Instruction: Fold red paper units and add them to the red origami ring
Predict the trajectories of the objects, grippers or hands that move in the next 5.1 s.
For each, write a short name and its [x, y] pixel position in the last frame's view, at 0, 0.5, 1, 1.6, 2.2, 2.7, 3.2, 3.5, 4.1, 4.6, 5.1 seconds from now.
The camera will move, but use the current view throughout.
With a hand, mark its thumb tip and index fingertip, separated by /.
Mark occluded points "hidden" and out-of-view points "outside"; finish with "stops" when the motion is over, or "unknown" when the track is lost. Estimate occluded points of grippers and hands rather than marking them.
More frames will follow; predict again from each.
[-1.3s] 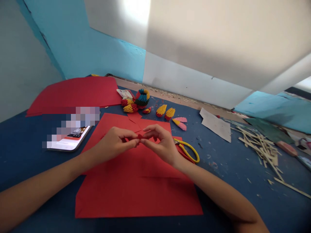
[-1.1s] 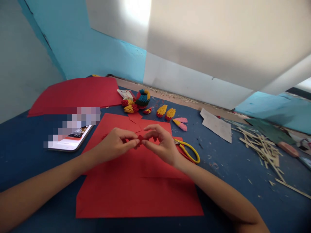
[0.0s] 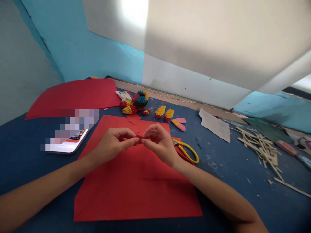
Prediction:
small folded red paper unit: [140, 138] [139, 138] [141, 143] [139, 144] [138, 147] [139, 144] [135, 138] [139, 136] [140, 141] [139, 136] [140, 137]
left hand: [139, 138]/[138, 143] [138, 139]/[139, 142] [138, 145]/[141, 147] [136, 145]/[137, 148] [136, 146]/[133, 154] [137, 146]/[139, 148] [136, 135]/[139, 139] [133, 134]/[137, 141] [140, 144]/[139, 147] [138, 139]/[138, 145] [139, 143]/[138, 147]
right hand: [141, 140]/[147, 133] [140, 139]/[140, 138] [142, 142]/[142, 145] [141, 143]/[140, 146] [140, 145]/[141, 147] [140, 142]/[140, 143] [139, 144]/[137, 136] [140, 141]/[143, 126] [141, 142]/[141, 143] [140, 140]/[140, 140] [140, 139]/[140, 138]

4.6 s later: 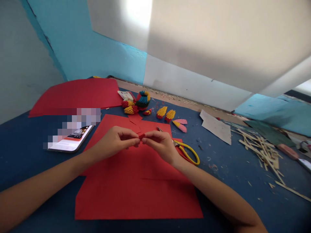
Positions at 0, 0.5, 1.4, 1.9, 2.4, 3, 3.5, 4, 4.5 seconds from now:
small folded red paper unit: [141, 137] [141, 138] [141, 146] [141, 147] [140, 147] [142, 144] [140, 141] [138, 139] [137, 140]
left hand: [140, 140]/[139, 145] [140, 143]/[139, 147] [140, 143]/[140, 149] [138, 145]/[139, 150] [134, 145]/[138, 149] [138, 141]/[138, 146] [138, 140]/[139, 144] [136, 139]/[137, 146] [135, 135]/[135, 143]
right hand: [141, 140]/[141, 140] [142, 139]/[142, 138] [141, 143]/[139, 146] [142, 145]/[140, 147] [141, 145]/[139, 147] [140, 143]/[141, 140] [142, 140]/[139, 141] [144, 144]/[135, 141] [142, 143]/[135, 142]

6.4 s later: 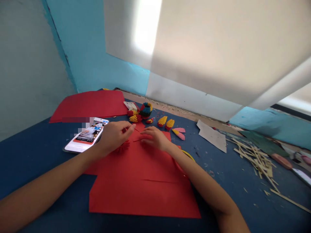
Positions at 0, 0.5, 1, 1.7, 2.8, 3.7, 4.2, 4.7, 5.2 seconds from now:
small red paper rectangle: [139, 127] [148, 132] [154, 155] [157, 154] [160, 152] [162, 154] [153, 153] [156, 157] [155, 155]
left hand: [135, 125]/[130, 132] [149, 122]/[145, 129] [150, 143]/[147, 146] [152, 148]/[154, 147] [155, 149]/[155, 149] [160, 147]/[158, 148] [156, 145]/[154, 146] [157, 151]/[154, 152] [153, 149]/[154, 152]
right hand: [141, 141]/[139, 136] [148, 130]/[147, 132] [153, 152]/[153, 153] [159, 152]/[157, 151] [159, 149]/[161, 145] [156, 149]/[159, 151] [154, 158]/[153, 152] [155, 155]/[153, 155] [156, 152]/[156, 153]

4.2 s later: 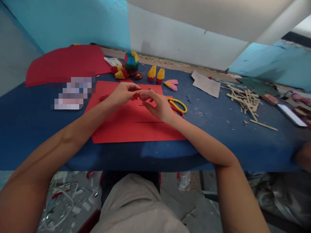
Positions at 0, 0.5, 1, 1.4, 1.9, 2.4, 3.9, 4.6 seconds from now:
small red paper rectangle: [138, 95] [142, 97] [143, 98] [144, 98] [146, 100] [146, 94] [144, 98] [145, 98]
left hand: [144, 92]/[143, 94] [145, 95]/[143, 98] [142, 97]/[144, 101] [143, 97]/[146, 100] [145, 99]/[144, 103] [145, 94]/[146, 98] [143, 101]/[139, 104] [143, 98]/[143, 103]
right hand: [143, 104]/[141, 98] [144, 100]/[142, 101] [145, 99]/[146, 101] [146, 98]/[148, 101] [145, 100]/[148, 102] [147, 92]/[148, 97] [144, 102]/[144, 95] [147, 98]/[146, 100]

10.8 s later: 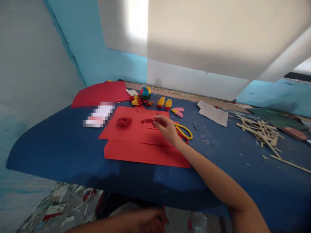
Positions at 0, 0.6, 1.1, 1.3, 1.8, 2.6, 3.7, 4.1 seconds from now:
small red paper rectangle: [149, 120] [153, 119] [153, 123] [152, 124] [150, 117] [150, 117] [154, 118] [155, 116]
left hand: outside [153, 118]/[153, 123] [153, 122]/[152, 125] [153, 125]/[152, 127] [149, 117]/[146, 120] [151, 121]/[149, 123] [152, 122]/[151, 126] [158, 118]/[157, 117]
right hand: [153, 122]/[153, 120] [153, 122]/[152, 120] [154, 123]/[153, 124] [155, 123]/[153, 120] [153, 122]/[150, 122] [153, 119]/[152, 121] [154, 121]/[156, 123] [157, 118]/[158, 114]

